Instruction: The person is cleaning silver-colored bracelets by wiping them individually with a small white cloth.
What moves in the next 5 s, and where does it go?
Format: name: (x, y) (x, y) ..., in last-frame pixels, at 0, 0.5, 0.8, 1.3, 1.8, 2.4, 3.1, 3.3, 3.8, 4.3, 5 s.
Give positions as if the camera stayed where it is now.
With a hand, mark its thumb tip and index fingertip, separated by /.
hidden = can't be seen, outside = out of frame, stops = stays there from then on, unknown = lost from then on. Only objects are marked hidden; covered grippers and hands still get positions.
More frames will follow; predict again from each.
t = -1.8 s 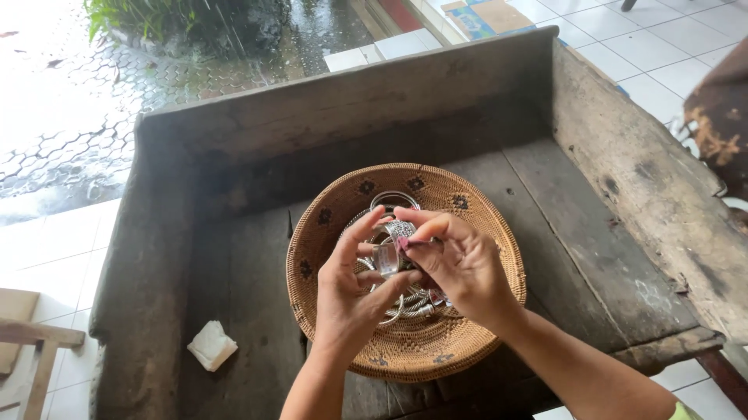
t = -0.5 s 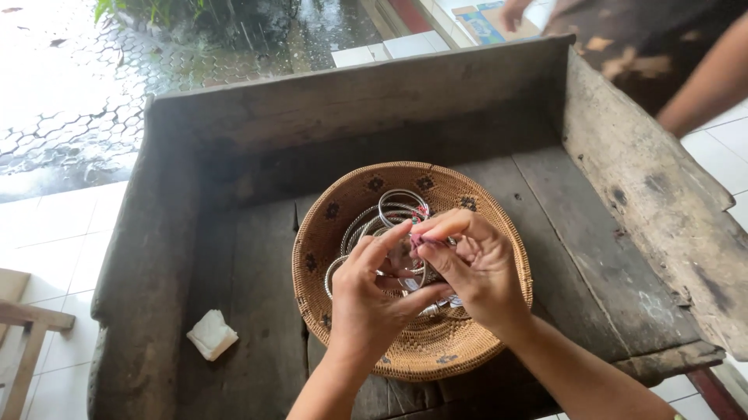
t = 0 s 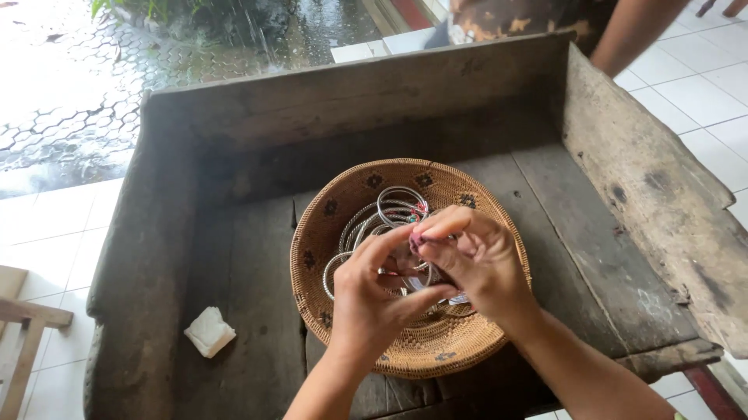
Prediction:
wide engraved silver cuff bracelet: (416, 259) (415, 244) (420, 254) (425, 253) (427, 249) (403, 255) (385, 241) (395, 232) (394, 231) (394, 233) (435, 252)
small maroon polishing cloth: (417, 241) (440, 232) (430, 226) (433, 222) (445, 235) (424, 235) (397, 259) (405, 262) (403, 251) (400, 250) (446, 219)
left hand: (455, 293)/(416, 230) (435, 278)/(404, 215) (436, 275)/(416, 220) (431, 274)/(420, 216) (438, 278)/(419, 216) (410, 268)/(406, 212) (357, 225)/(397, 218) (374, 217)/(412, 215) (370, 212)/(413, 215) (376, 214)/(412, 227) (453, 256)/(444, 225)
right hand: (423, 256)/(427, 246) (454, 232)/(452, 227) (434, 232)/(439, 225) (439, 225)/(442, 225) (440, 223)/(441, 220) (439, 244)/(438, 235) (404, 269)/(397, 259) (404, 263)/(407, 254) (406, 259)/(410, 252) (408, 262)/(411, 256) (445, 221)/(454, 225)

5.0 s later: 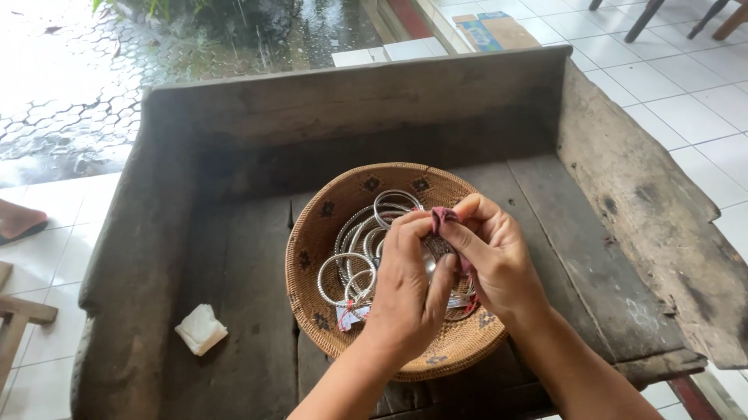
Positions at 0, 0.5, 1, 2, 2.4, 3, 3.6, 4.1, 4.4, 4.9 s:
wide engraved silver cuff bracelet: (432, 253) (431, 245) (405, 229) (429, 237) (410, 225) (393, 233) (399, 230) (406, 230) (443, 256) (430, 214)
small maroon polishing cloth: (444, 222) (449, 213) (422, 234) (454, 212) (438, 217) (413, 252) (412, 244) (439, 226) (454, 214) (419, 231)
left hand: (450, 257)/(442, 226) (453, 264)/(431, 215) (390, 218)/(401, 216) (453, 259)/(437, 213) (433, 245)/(405, 212) (364, 207)/(402, 213) (377, 212)/(408, 211) (418, 236)/(412, 202) (431, 266)/(431, 270) (428, 247)/(433, 234)
right hand: (443, 223)/(452, 227) (453, 220)/(456, 217) (421, 249)/(429, 239) (454, 212)/(458, 214) (441, 234)/(451, 234) (416, 264)/(424, 255) (414, 256)/(420, 250) (438, 240)/(447, 238) (453, 224)/(453, 221) (432, 233)/(429, 229)

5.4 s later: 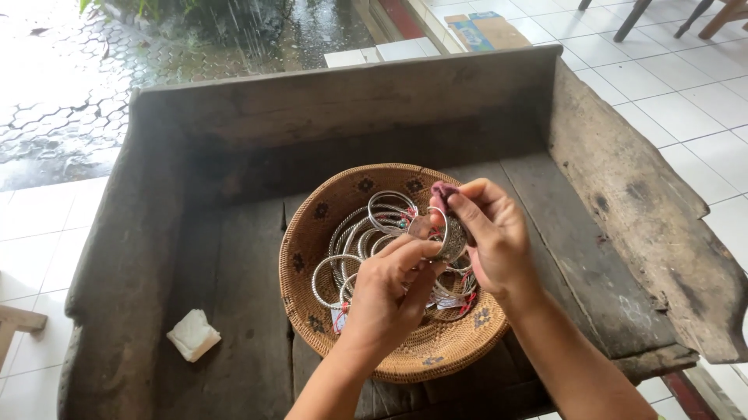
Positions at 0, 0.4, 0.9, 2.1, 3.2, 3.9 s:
wide engraved silver cuff bracelet: (444, 237) (419, 214) (418, 222) (408, 217) (403, 220) (417, 233)
small maroon polishing cloth: (444, 196) (425, 219) (431, 213) (454, 203) (423, 223) (428, 222)
left hand: (443, 266)/(446, 251) (424, 249)/(430, 234) (430, 254)/(429, 248) (401, 238)/(404, 227) (423, 248)/(416, 219) (422, 259)/(434, 225)
right hand: (454, 199)/(454, 199) (436, 227)/(440, 224) (437, 223)/(440, 215) (459, 203)/(456, 193) (424, 224)/(425, 214) (431, 228)/(428, 219)

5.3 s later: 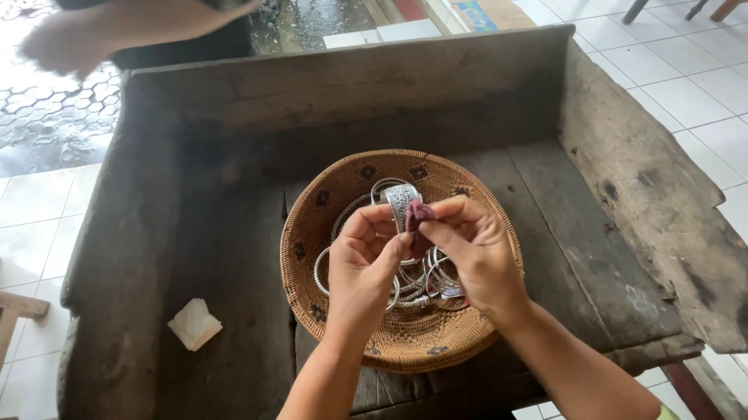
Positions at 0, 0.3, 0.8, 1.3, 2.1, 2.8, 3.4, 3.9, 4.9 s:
wide engraved silver cuff bracelet: (402, 204) (423, 224) (428, 227) (421, 216) (423, 208) (416, 204) (431, 221) (434, 228) (409, 207)
small maroon polishing cloth: (418, 220) (436, 206) (439, 209) (437, 205) (435, 222) (441, 208) (454, 226) (459, 212) (430, 217)
left hand: (408, 237)/(401, 212) (428, 254)/(440, 230) (437, 251)/(434, 208) (418, 246)/(429, 209) (424, 246)/(428, 219) (421, 243)/(429, 222) (430, 260)/(444, 247) (422, 252)/(430, 238) (406, 230)/(405, 227)
right hand: (424, 220)/(423, 214) (440, 209)/(440, 199) (437, 214)/(440, 213) (440, 214)/(437, 207) (438, 234)/(444, 235) (441, 224)/(447, 222) (464, 234)/(462, 230) (468, 217)/(451, 201) (431, 226)/(435, 226)

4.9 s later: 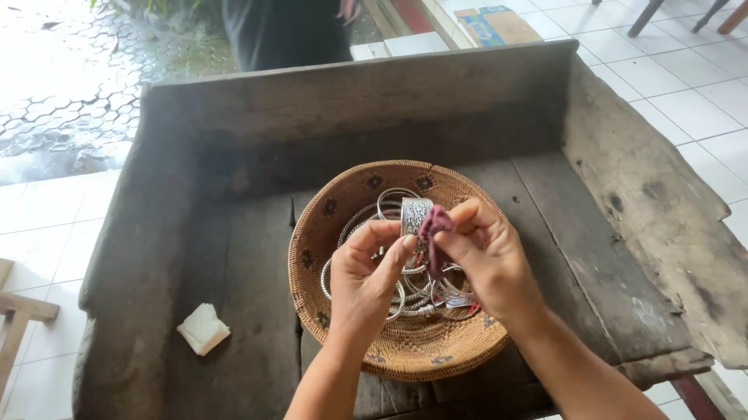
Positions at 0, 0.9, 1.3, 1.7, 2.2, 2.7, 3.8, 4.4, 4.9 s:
wide engraved silver cuff bracelet: (415, 218) (414, 210) (436, 232) (421, 222) (410, 217) (409, 222) (437, 234) (441, 231) (428, 233)
small maroon polishing cloth: (436, 228) (422, 231) (450, 209) (440, 215) (452, 203) (434, 222) (447, 212) (453, 205) (447, 212)
left hand: (412, 240)/(410, 237) (421, 246)/(415, 215) (434, 261)/(442, 220) (419, 249)/(415, 211) (414, 242)/(405, 202) (427, 252)/(423, 229) (433, 258)/(445, 240) (436, 261)/(448, 244) (418, 254)/(425, 238)
right hand: (436, 237)/(440, 237) (424, 244)/(435, 235) (451, 213)/(457, 206) (447, 218)/(454, 216) (457, 199)/(451, 197) (437, 223)/(440, 221) (449, 214)/(452, 210) (456, 207)/(460, 203) (450, 223)/(451, 219)

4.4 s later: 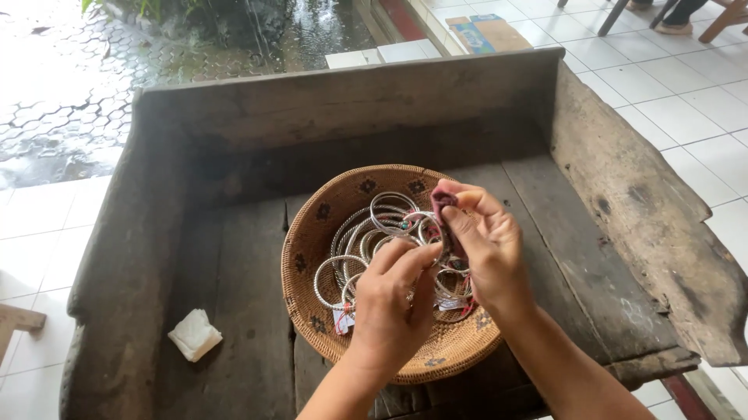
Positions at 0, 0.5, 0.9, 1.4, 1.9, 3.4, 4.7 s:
wide engraved silver cuff bracelet: (432, 234) (420, 237) (359, 250) (358, 253) (373, 230) (395, 228) (396, 230)
small maroon polishing cloth: (444, 209) (439, 216) (379, 259) (368, 264) (374, 248) (423, 229) (418, 232)
left hand: (428, 264)/(439, 247) (410, 258)/(416, 242) (336, 224)/(353, 212) (338, 227)/(350, 216) (348, 218)/(390, 214) (417, 251)/(397, 201) (423, 257)/(397, 202)
right hand: (447, 210)/(451, 206) (442, 226)/(442, 222) (382, 272)/(388, 269) (373, 276)/(380, 276) (383, 248)/(384, 247) (425, 235)/(436, 238) (422, 245)/(432, 243)

